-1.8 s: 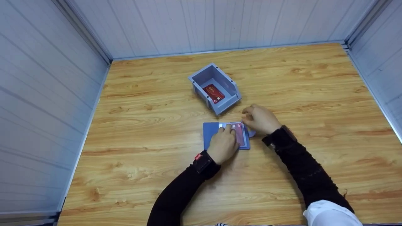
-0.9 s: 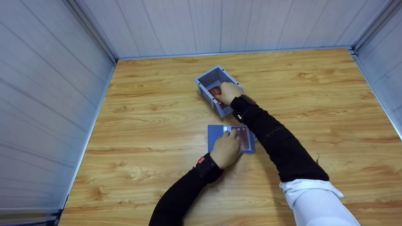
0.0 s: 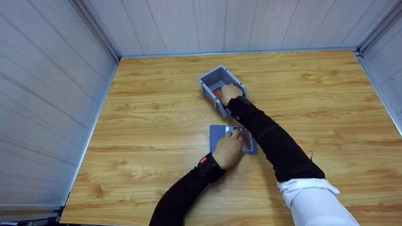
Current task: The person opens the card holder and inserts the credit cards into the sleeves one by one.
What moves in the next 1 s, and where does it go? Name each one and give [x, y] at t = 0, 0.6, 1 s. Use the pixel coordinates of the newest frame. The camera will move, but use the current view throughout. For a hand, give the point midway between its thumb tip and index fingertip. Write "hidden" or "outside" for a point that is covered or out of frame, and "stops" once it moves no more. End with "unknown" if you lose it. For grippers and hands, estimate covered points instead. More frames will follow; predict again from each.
right hand: [222, 95] [221, 93] [226, 88]

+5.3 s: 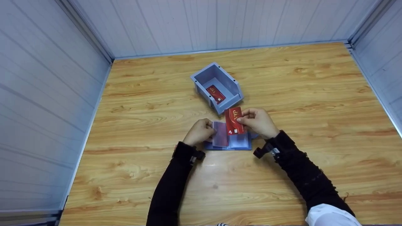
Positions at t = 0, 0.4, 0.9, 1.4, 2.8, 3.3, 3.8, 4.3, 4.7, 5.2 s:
red VIP card: [234, 121] [232, 129] [235, 132] [234, 134] [226, 134] [223, 135] stops
right hand: [236, 118] [235, 123] [237, 126] [234, 128] [231, 129] [229, 130] [232, 127] [237, 130] stops

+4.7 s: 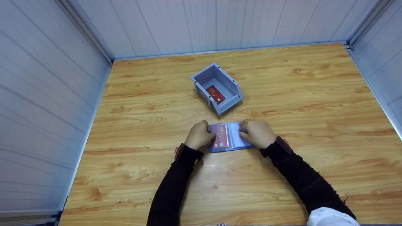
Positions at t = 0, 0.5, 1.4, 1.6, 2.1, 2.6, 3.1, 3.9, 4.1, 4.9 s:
left hand: [209, 133] [214, 132] [221, 93] [220, 91] [218, 88] [219, 91] [220, 93] [219, 90] [220, 89] [216, 85]

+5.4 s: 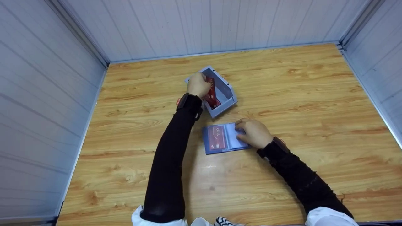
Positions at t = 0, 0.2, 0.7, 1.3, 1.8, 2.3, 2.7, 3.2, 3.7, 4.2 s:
red VIP card: [210, 90] [208, 88] [214, 107] [218, 133] [221, 136] [225, 137] [227, 137] [229, 136] [232, 136] [235, 135]
left hand: [202, 83] [201, 83] [208, 102] [212, 124] [215, 128] [218, 130] [219, 130] [222, 130] [225, 128] [228, 127]

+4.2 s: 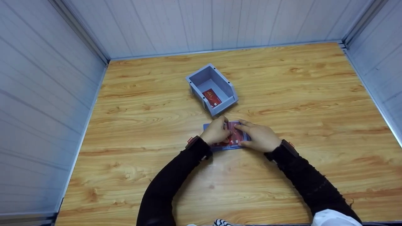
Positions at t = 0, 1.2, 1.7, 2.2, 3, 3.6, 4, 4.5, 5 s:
left hand: [228, 126] [226, 130] [224, 134] stops
right hand: [234, 134] [234, 134] [235, 133] [232, 112] [207, 88] [209, 97] [211, 97] stops

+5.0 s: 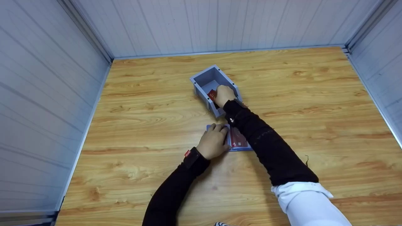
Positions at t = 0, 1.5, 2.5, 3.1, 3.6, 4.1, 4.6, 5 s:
red VIP card: [238, 137] [238, 137] [238, 137] hidden hidden [238, 128] [222, 133] [219, 135]
red VIP card: [213, 95] [243, 109] [248, 121] [250, 121] [251, 120] [251, 117] [247, 118] [239, 124]
left hand: [226, 136] [226, 136] [233, 135] [241, 132] [242, 133] [238, 135] [219, 129] [211, 130]
right hand: [215, 96] [245, 106] [250, 118] [252, 117] [253, 116] [254, 113] [250, 114] [242, 120]

